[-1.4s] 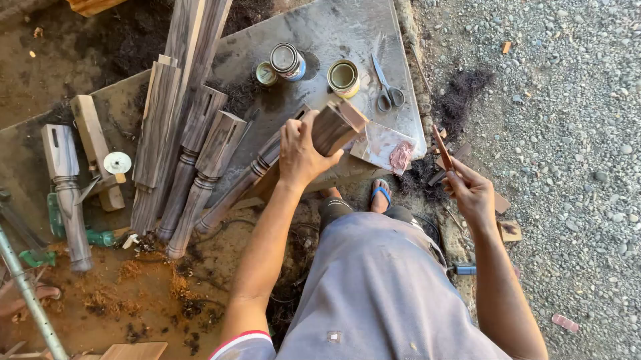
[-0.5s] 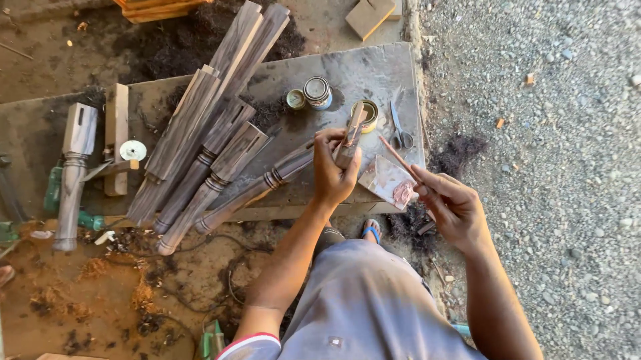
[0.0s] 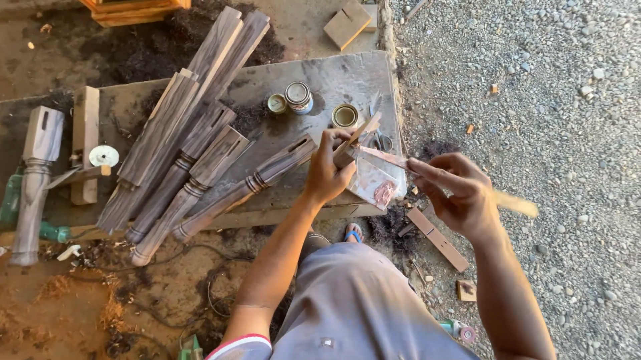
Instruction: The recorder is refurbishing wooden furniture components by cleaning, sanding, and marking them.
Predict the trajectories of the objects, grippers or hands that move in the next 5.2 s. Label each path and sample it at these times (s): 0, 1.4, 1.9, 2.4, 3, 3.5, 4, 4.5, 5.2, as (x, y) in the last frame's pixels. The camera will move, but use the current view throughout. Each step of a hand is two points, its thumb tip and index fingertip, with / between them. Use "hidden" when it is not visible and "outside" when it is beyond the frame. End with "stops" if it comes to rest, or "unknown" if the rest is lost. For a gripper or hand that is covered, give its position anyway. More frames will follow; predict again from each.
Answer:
wooden rail with tenon ends: (353, 143) (360, 138) (356, 145) (366, 147) (368, 153) (367, 155) (366, 148) (357, 166) (365, 166)
long thin wooden applicator stick: (436, 177) (439, 195) (422, 170) (447, 219) (457, 189) (458, 189) (448, 217) (395, 188) (399, 201)
left hand: (351, 160)/(345, 137) (358, 155)/(352, 132) (357, 159)/(350, 138) (365, 162)/(357, 143) (364, 169)/(358, 149) (365, 166)/(357, 148) (363, 163)/(357, 143) (358, 167)/(351, 131) (367, 174)/(359, 147)
right hand: (418, 180)/(411, 166) (417, 198)/(405, 179) (417, 181)/(413, 165) (422, 216)/(409, 194) (441, 183)/(432, 161) (438, 186)/(436, 164) (430, 216)/(420, 192) (385, 192)/(384, 170) (402, 192)/(394, 178)

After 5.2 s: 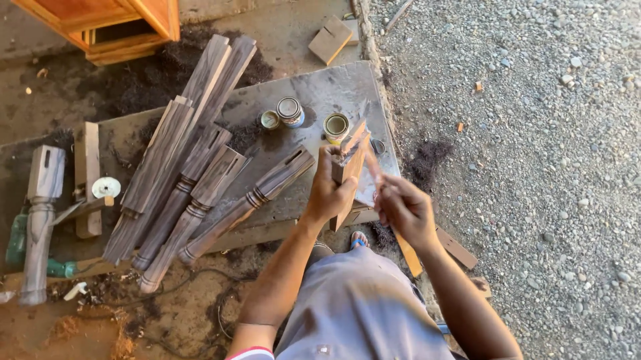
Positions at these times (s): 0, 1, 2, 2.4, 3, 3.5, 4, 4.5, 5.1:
wooden rail with tenon ends: (350, 170) (351, 167) (332, 150) (280, 149) (287, 175) (286, 172) (287, 169) (290, 163) (294, 161)
long thin wooden applicator stick: (386, 200) (439, 192) (446, 205) (421, 224) (421, 222) (420, 225) (420, 224) (414, 215) (425, 213)
left hand: (352, 177)/(341, 153) (351, 181)/(346, 161) (336, 175)/(326, 150) (296, 160)/(293, 145) (285, 161)/(275, 167) (287, 168)/(290, 163) (294, 168)/(288, 167) (291, 163)/(299, 152) (293, 160)/(301, 149)
right hand: (387, 191)/(378, 178) (416, 190)/(407, 170) (434, 200)/(424, 182) (405, 220)/(401, 208) (404, 220)/(402, 210) (404, 220)/(401, 209) (402, 219)/(398, 211) (411, 213)/(402, 205) (405, 214)/(400, 205)

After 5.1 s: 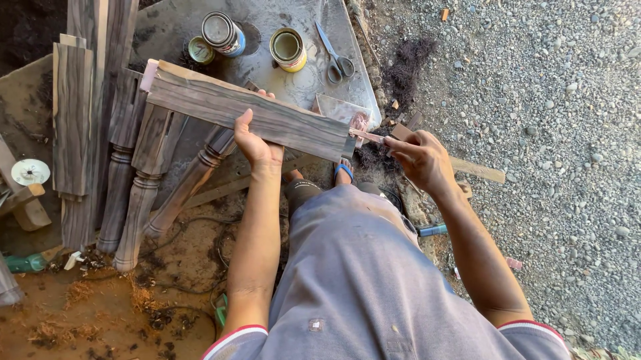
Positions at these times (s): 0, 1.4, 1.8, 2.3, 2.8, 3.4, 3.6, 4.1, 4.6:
wooden rail with tenon ends: (250, 111) (243, 111) (237, 114) (248, 122) (256, 118) (254, 109) (252, 109) (259, 112) (271, 104)
long thin wooden applicator stick: (416, 151) (408, 173) (409, 159) (402, 159) (414, 149) (415, 159) (414, 162) (420, 161) (391, 149)
left hand: (248, 111)/(257, 92) (244, 108)/(251, 94) (250, 116)/(240, 111) (247, 119)/(255, 108) (250, 113)/(263, 99) (251, 107)/(262, 92) (251, 107)/(260, 91) (250, 104)/(259, 93) (247, 101)/(258, 87)
right hand: (393, 155)/(386, 146) (383, 179)/(372, 167) (389, 158)/(384, 148) (393, 155)/(384, 146) (394, 154)/(387, 146) (392, 161)/(384, 147) (389, 163)/(381, 152) (398, 158)/(388, 149) (386, 152)/(386, 127)

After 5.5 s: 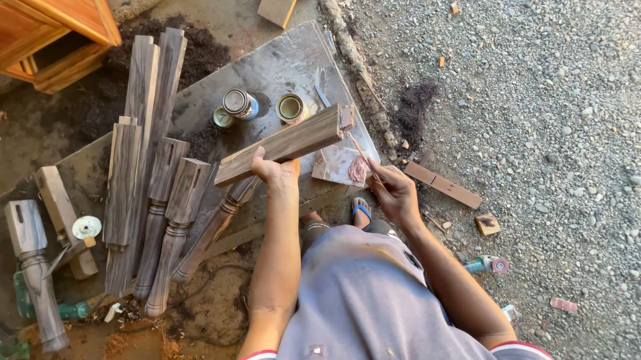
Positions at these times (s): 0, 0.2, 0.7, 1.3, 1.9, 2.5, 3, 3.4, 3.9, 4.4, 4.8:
wooden rail with tenon ends: (282, 145) (281, 146) (277, 152) (261, 188) (259, 188) (240, 148) (283, 165) (289, 161) (294, 163) (306, 162) (304, 164)
long thin wooden applicator stick: (381, 182) (371, 177) (366, 180) (393, 191) (404, 198) (403, 197) (354, 175) (331, 181) (375, 191) (394, 193) (394, 213)
left hand: (259, 147)/(267, 136) (258, 148)/(268, 139) (254, 156)/(261, 143) (245, 190)/(256, 183) (304, 189)/(295, 149) (258, 139)/(220, 127) (293, 169)/(270, 167) (300, 169)/(278, 167) (303, 168)/(282, 167) (313, 173)/(292, 166) (309, 173)/(289, 165)
right hand: (369, 181)/(368, 160) (362, 182)/(360, 158) (360, 186)/(357, 166) (387, 196)/(383, 182) (385, 196)/(379, 186) (389, 194)/(382, 186) (355, 179)/(345, 155) (323, 185)/(319, 155) (364, 194)/(345, 176) (368, 196)/(344, 178) (374, 217)/(348, 202)

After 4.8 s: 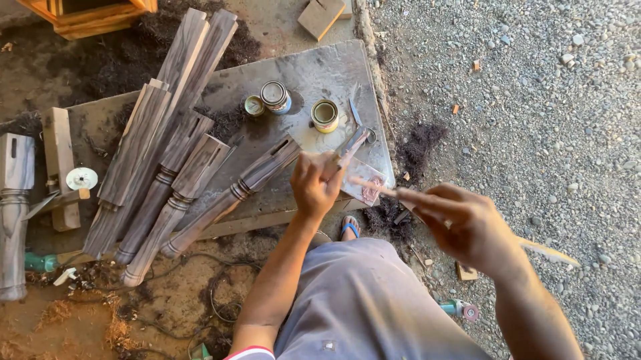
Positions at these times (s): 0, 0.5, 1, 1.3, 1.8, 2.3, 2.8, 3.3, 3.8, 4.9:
wooden rail with tenon ends: (343, 156) (320, 156) (326, 152) (335, 154) (325, 174) (279, 190) (279, 183) (275, 182) (273, 181) (253, 150)
long thin wooden applicator stick: (441, 212) (408, 184) (426, 196) (437, 192) (465, 192) (454, 188) (450, 178) (453, 177) (458, 179) (426, 206)
left hand: (344, 167)/(330, 152) (321, 167)/(311, 153) (328, 161)/(315, 148) (337, 165)/(326, 151) (350, 168)/(333, 148) (345, 230)/(319, 202) (342, 244)/(312, 208) (341, 243)/(312, 208) (344, 241)/(316, 207) (185, 146)/(206, 129)
right hand: (416, 214)/(397, 193) (392, 186)/(381, 164) (401, 201)/(388, 177) (411, 186)/(400, 166) (437, 192)/(431, 173) (437, 208)/(417, 199) (424, 208)/(407, 207) (420, 214)/(405, 215) (423, 214)/(408, 209) (431, 212)/(426, 196)

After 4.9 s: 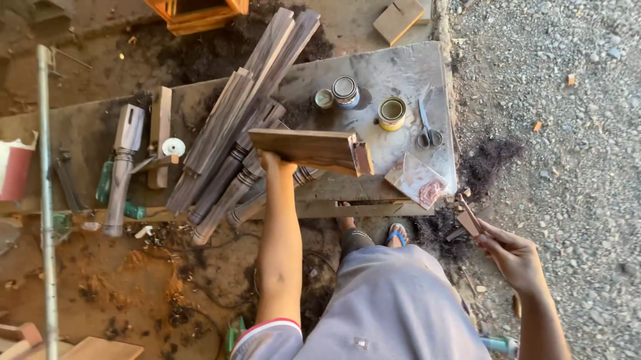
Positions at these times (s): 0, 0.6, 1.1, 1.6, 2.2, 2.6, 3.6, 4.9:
wooden rail with tenon ends: (311, 150) (318, 153) (309, 157) (310, 157) (308, 157) (312, 153) (312, 151) (300, 171)
long thin wooden applicator stick: (481, 232) (434, 194) (402, 184) (412, 188) (411, 196) (431, 180) (424, 180) (474, 181)
left hand: (253, 138)/(273, 126) (254, 175)/(264, 159) (255, 175)/(267, 156) (260, 175)/(271, 161) (255, 178)/(263, 165) (250, 171)/(260, 159) (250, 170)/(262, 157) (259, 211)/(273, 211)
right hand: (485, 239)/(481, 222) (421, 204)/(427, 177) (392, 192)/(399, 165) (407, 196)/(404, 170) (407, 205)/(399, 179) (421, 189)/(426, 166) (415, 176)/(413, 156) (456, 183)/(456, 174)

